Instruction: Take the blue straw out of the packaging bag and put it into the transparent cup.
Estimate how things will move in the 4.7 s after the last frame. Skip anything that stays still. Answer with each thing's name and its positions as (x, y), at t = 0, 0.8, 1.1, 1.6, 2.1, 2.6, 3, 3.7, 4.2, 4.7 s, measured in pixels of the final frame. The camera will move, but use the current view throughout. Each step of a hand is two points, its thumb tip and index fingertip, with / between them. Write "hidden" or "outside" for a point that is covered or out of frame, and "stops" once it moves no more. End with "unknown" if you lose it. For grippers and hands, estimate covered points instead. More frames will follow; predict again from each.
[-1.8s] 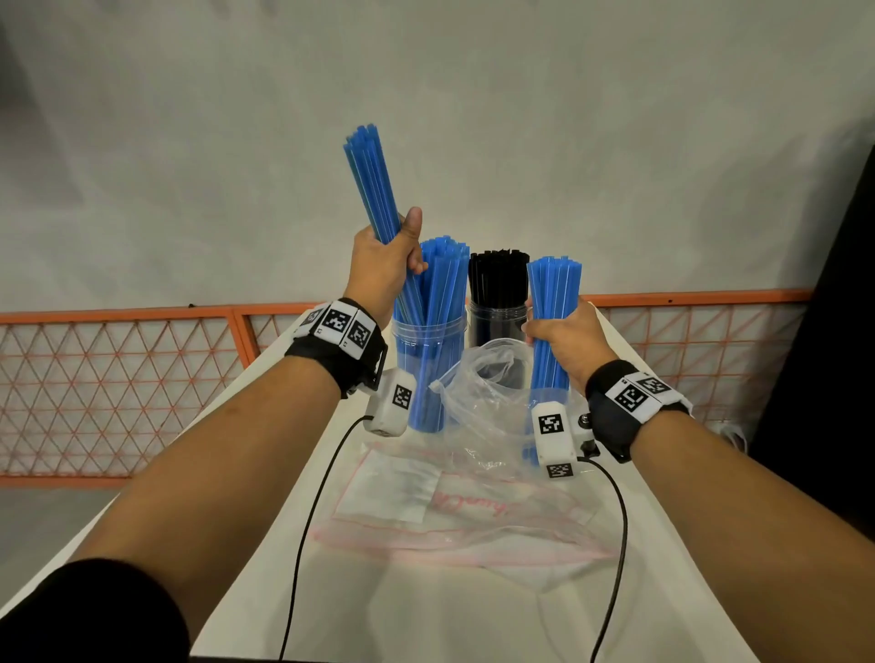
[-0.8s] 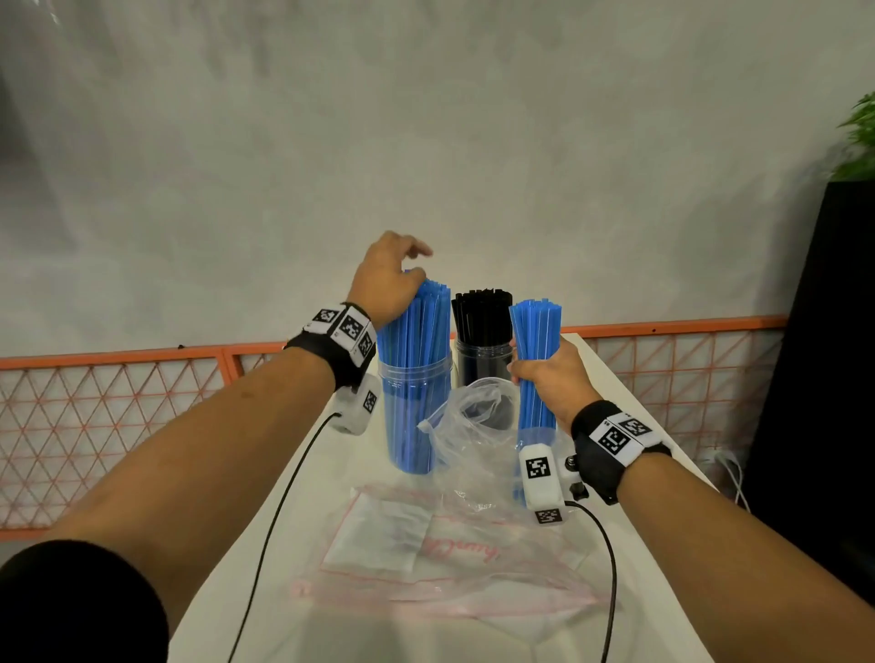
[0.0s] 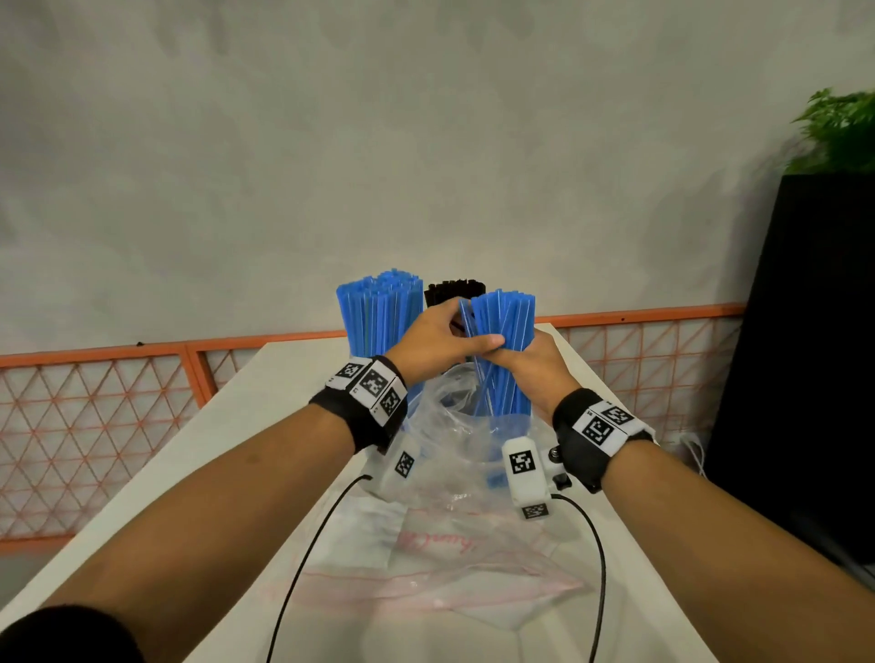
small bunch of blue straws: hidden (480, 367) (459, 363) (430, 308) (341, 327) (342, 404) (337, 376) (334, 272) (379, 286) (386, 331)
bundle of blue straws: (503, 383) (522, 381) (524, 385) (515, 384) (509, 385) stops
clear plastic packaging bag: (458, 435) (474, 450) (472, 450) (465, 448) (450, 438) stops
left hand: (502, 338)/(489, 316) (497, 321)/(499, 312) (483, 308)/(480, 316) (448, 264)/(454, 279) (366, 286)/(365, 296) (365, 353)/(357, 379) (363, 345)/(357, 381) (361, 253)/(357, 280) (403, 264)/(393, 268) (402, 275)/(386, 266)
right hand: (479, 338)/(484, 325) (490, 344)/(498, 325) (497, 347)/(502, 337) (489, 345)/(493, 344) (480, 345)/(487, 341) (480, 344)/(487, 341) (482, 345)/(488, 338) (479, 346)/(486, 342) stops

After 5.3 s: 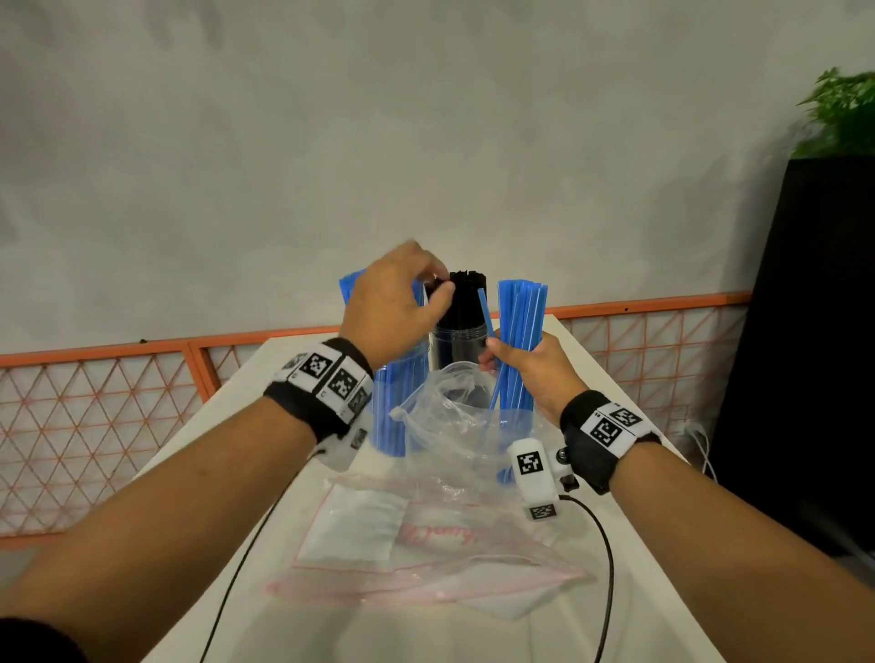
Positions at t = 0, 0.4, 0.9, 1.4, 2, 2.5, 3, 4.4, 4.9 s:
small bunch of blue straws: hidden hidden (482, 364) (444, 381) (312, 251) (325, 389) (327, 383) (362, 244) (377, 267)
bundle of blue straws: (515, 376) (509, 378) (515, 377) (514, 378) (463, 357) (439, 362) (439, 363) (423, 338) (427, 342)
clear plastic packaging bag: (455, 428) (470, 436) (471, 443) (461, 444) (421, 435) (417, 442) (405, 442) stops
left hand: (450, 282)/(444, 271) (520, 332)/(508, 303) (496, 314)/(499, 318) (473, 333)/(470, 341) (337, 199)/(350, 200) (346, 354)/(353, 357) (352, 371)/(356, 386) (390, 243)/(375, 249) (388, 170)/(379, 141)
right hand: (491, 337)/(491, 335) (481, 343)/(483, 327) (487, 337)/(486, 327) (482, 350)/(486, 354) (431, 352)/(440, 358) (413, 356)/(400, 341) (412, 354)/(399, 345) (393, 333)/(403, 334) (397, 335)/(400, 333)

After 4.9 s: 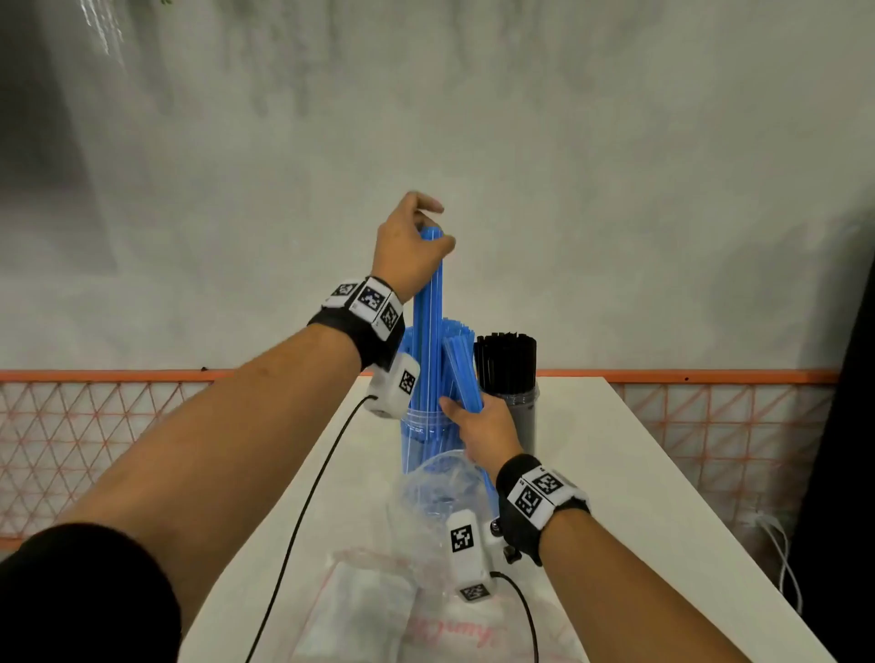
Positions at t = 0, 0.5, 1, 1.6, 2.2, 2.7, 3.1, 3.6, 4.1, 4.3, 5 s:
bundle of blue straws: (472, 406) (475, 407) (502, 435) (499, 439) (360, 398) (365, 446) (366, 355) (397, 288) (408, 297) (420, 320) (432, 349)
clear plastic packaging bag: (440, 506) (444, 502) (456, 526) (477, 541) (450, 528) (438, 507) stops
left hand: (447, 238)/(441, 211) (465, 315)/(463, 316) (473, 327)/(470, 312) (535, 422)/(528, 432) (387, 350)/(389, 377) (392, 409)/(392, 433) (394, 347)/(399, 376) (423, 274)/(426, 311) (434, 291)/(433, 326) (449, 314)/(433, 315) (454, 242)/(471, 236)
right hand: (442, 397)/(445, 394) (443, 396)/(447, 395) (472, 441)/(478, 456) (476, 453)/(476, 436) (452, 450)/(464, 457) (441, 440)/(449, 389) (429, 443)/(445, 410) (426, 397)/(449, 417) (419, 402)/(450, 414) stops

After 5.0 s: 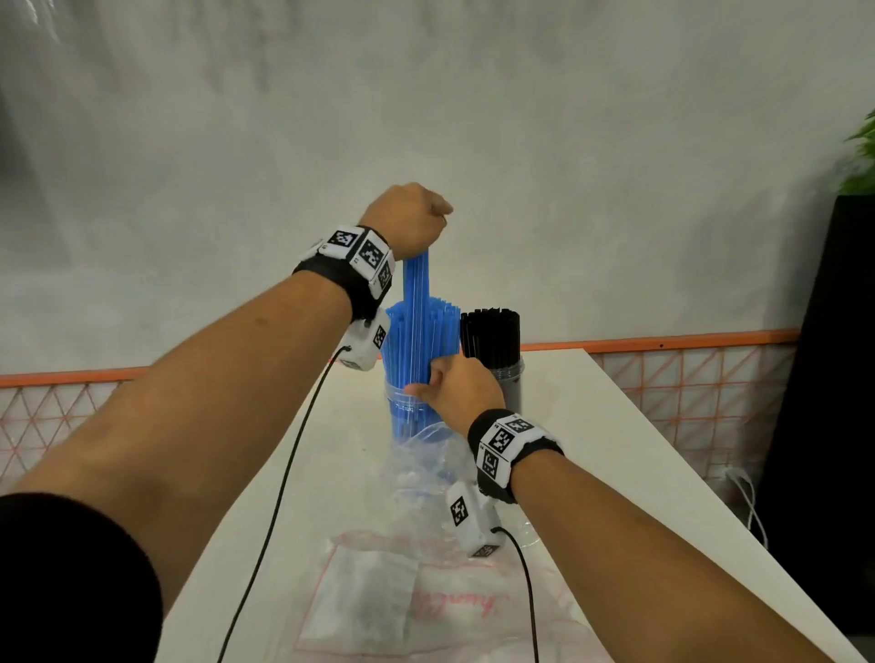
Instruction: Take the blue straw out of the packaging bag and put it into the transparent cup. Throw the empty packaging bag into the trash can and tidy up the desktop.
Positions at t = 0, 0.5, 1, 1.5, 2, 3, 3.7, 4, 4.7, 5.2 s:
clear plastic packaging bag: (432, 476) (432, 476) (432, 476) (433, 542) (460, 533) outside outside outside outside outside
plastic bag with pink print: (431, 606) (431, 606) (431, 606) (422, 624) (449, 632) outside outside outside outside outside
left hand: (434, 218)/(450, 211) (471, 323)/(462, 286) (467, 339)/(462, 303) (446, 297)/(442, 284) (478, 433)/(471, 455) outside outside outside outside outside
right hand: (406, 382)/(437, 391) (407, 382)/(436, 393) (409, 384)/(431, 393) (466, 648)/(441, 505) (493, 564)/(499, 556) outside outside outside outside outside

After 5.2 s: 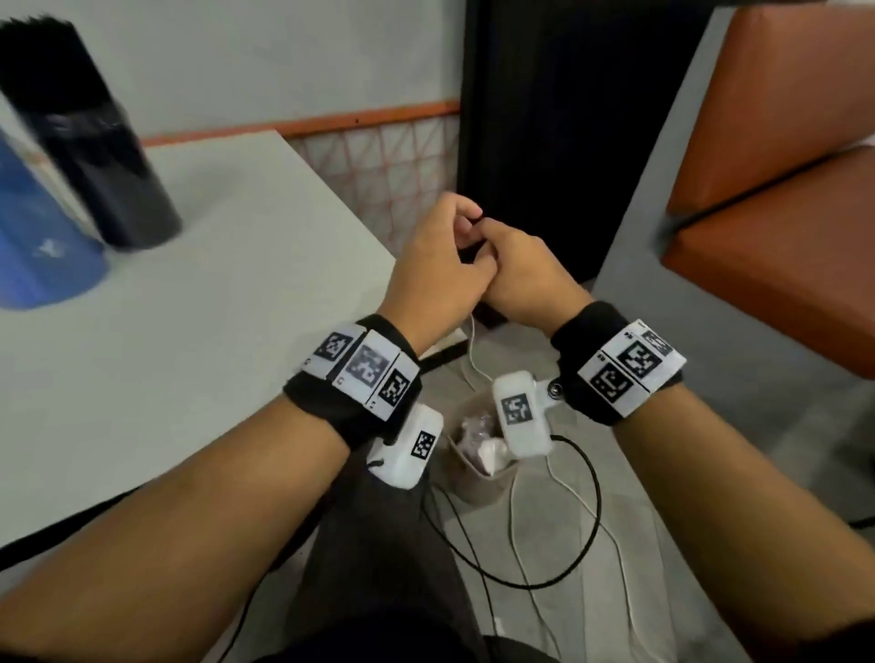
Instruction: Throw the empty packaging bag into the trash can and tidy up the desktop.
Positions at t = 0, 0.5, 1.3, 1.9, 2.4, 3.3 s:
transparent cup of blue straws: (30, 239) (30, 239) outside (119, 164) (123, 145) (118, 135)
transparent cup of black straws: (93, 144) (93, 144) (105, 144) (225, 139) (224, 125) (208, 115)
left hand: (491, 249)/(482, 215) outside outside (107, 99)/(24, 68) (114, 82)/(40, 55) (104, 74)/(26, 49)
right hand: (466, 278)/(461, 251) (49, 136)/(113, 81) (40, 111)/(105, 88) (177, 109)/(224, 93) (184, 99)/(227, 83) (168, 82)/(237, 50)

